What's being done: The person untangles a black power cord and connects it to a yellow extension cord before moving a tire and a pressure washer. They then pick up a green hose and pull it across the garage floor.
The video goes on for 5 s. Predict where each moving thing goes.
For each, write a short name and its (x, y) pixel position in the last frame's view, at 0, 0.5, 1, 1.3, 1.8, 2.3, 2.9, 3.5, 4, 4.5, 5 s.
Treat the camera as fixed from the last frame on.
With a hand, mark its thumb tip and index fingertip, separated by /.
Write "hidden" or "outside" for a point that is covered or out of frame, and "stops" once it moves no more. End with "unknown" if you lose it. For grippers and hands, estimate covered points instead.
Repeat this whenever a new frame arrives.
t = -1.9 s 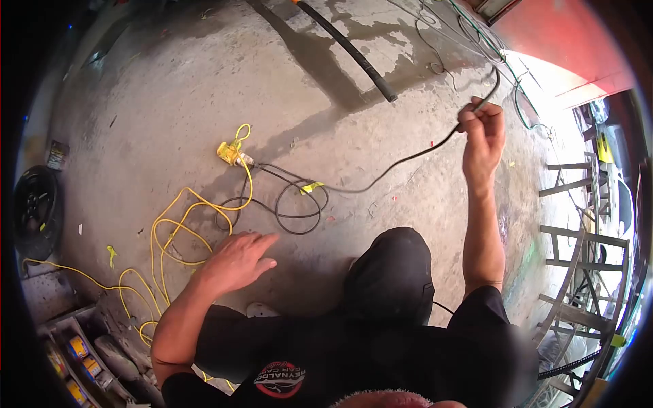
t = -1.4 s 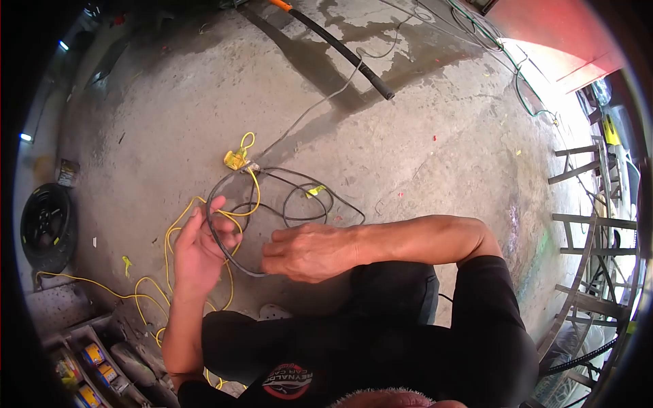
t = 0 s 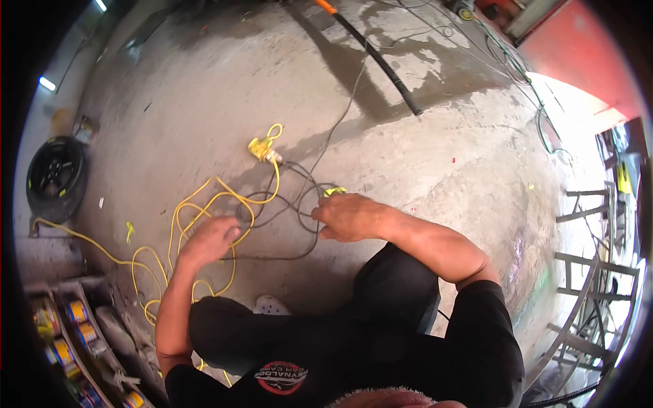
black power cord: (286, 208) (286, 219) (281, 210) (280, 208) (280, 206) (274, 196) (269, 197) stops
left hand: (237, 231)/(235, 228) (244, 236)/(243, 230) (228, 229)/(230, 222) (222, 223)/(221, 218) (219, 221)/(218, 216) (225, 226)/(222, 213) (228, 227)/(222, 212) (244, 238)/(243, 221) (243, 236)/(241, 219) (191, 232)/(183, 218) unknown
right hand: (326, 235)/(325, 220) (324, 236)/(325, 220) (324, 236)/(325, 220) (325, 237)/(322, 220) (326, 238)/(326, 220) (326, 238)/(326, 221) (324, 239)/(323, 221) (326, 239)/(323, 222) (327, 238)/(322, 221) (325, 238)/(318, 220) (300, 254)/(288, 234)

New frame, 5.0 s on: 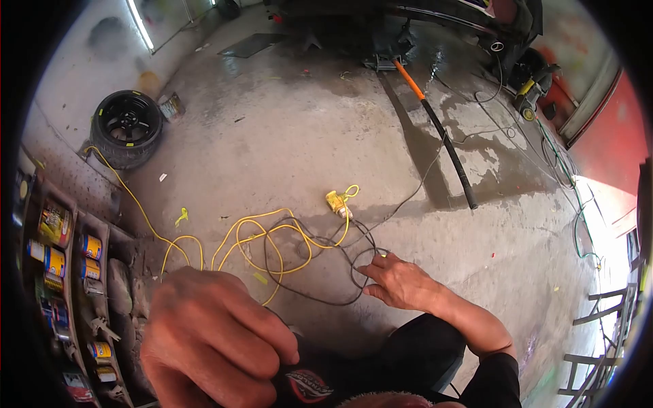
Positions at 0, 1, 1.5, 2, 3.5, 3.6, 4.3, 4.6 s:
left hand: outside outside outside outside (142, 185)/(170, 178) (146, 168)/(183, 172) (158, 160)/(167, 149) (360, 360)/(385, 328)
right hand: (372, 289)/(368, 271) (354, 299)/(348, 280) (352, 291)/(347, 270) (347, 290)/(342, 269) (364, 290)/(360, 270) stops

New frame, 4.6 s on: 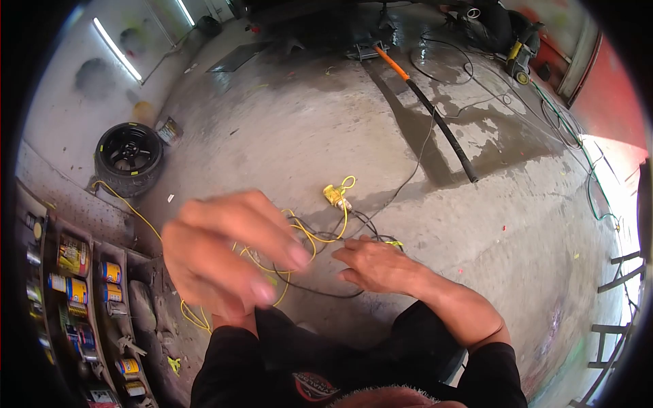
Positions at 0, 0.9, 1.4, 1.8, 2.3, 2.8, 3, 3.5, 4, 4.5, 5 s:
left hand: (244, 324)/(267, 298) (344, 359)/(369, 337) outside/(370, 387) (277, 356)/(283, 351) (120, 339)/(135, 324) (121, 328)/(141, 307) (240, 310)/(244, 284) (339, 318)/(350, 307) (194, 247)/(192, 213) (432, 280)/(448, 262) (440, 305)/(464, 306)

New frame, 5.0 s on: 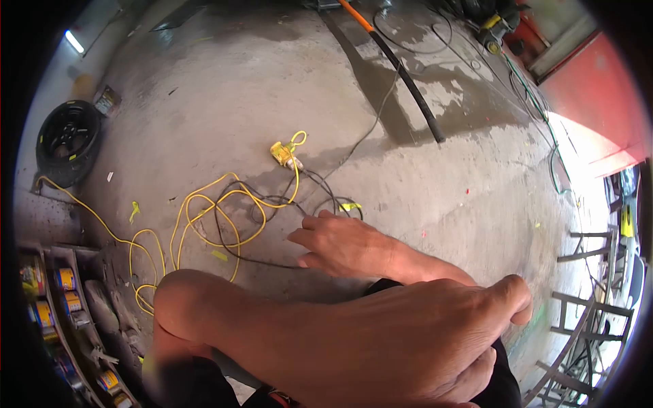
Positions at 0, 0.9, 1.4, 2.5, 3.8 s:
left hand: (491, 359)/(512, 350) (190, 173)/(188, 180) (192, 186)/(194, 185) (189, 184)/(190, 182) (178, 168)/(172, 170)
right hand: (308, 264)/(303, 239) (307, 250)/(299, 226) (307, 246)/(300, 225) (311, 257)/(303, 232) (311, 254)/(303, 229)

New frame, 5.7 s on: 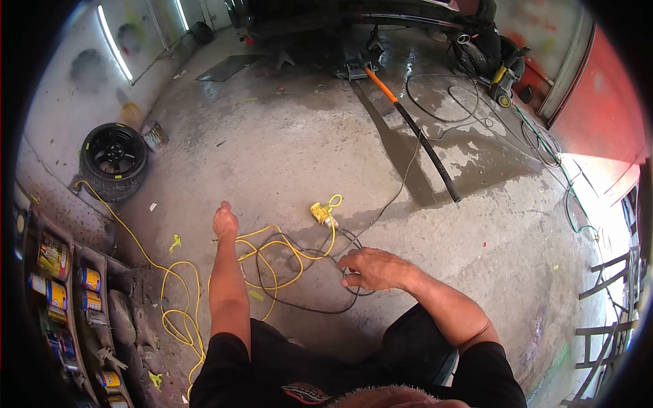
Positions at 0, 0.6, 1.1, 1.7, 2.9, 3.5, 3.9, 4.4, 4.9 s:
left hand: (227, 211)/(227, 207) (233, 207)/(227, 211) (234, 208)/(228, 209) (242, 218)/(237, 218) (237, 214)/(232, 208) (238, 214)/(231, 206) (240, 215)/(232, 204) (241, 208)/(222, 200) (236, 215)/(219, 201)

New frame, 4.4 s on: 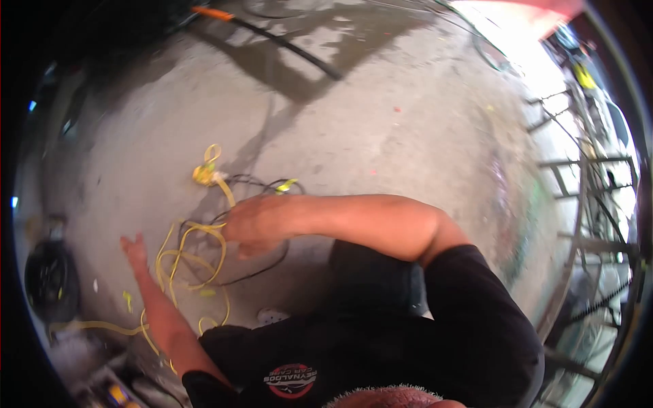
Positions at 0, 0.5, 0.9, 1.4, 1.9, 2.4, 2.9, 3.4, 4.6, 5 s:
black power cord: (245, 185) (245, 185) (245, 185) (245, 185) (209, 209) (193, 216) (201, 283) (207, 276) (210, 281) (209, 281)
yellow extension cord: (179, 254) (179, 254) (179, 254) (179, 254) (172, 252) (160, 254) (163, 256) (184, 261) stops
left hand: (138, 231)/(122, 237) (137, 241)/(118, 243) (149, 246)/(143, 244) (230, 199)/(220, 198) (193, 191)/(197, 195) (181, 210)/(184, 214) (193, 220)/(197, 228) (183, 222)/(188, 227) stops
right hand: (246, 256)/(239, 240) (245, 253)/(237, 237) (245, 244)/(235, 230) (241, 191)/(234, 171) (252, 172)/(245, 155) (248, 191)/(240, 172) (246, 233)/(231, 217) (253, 238)/(245, 219) (256, 245)/(248, 224) (255, 245)/(246, 224)

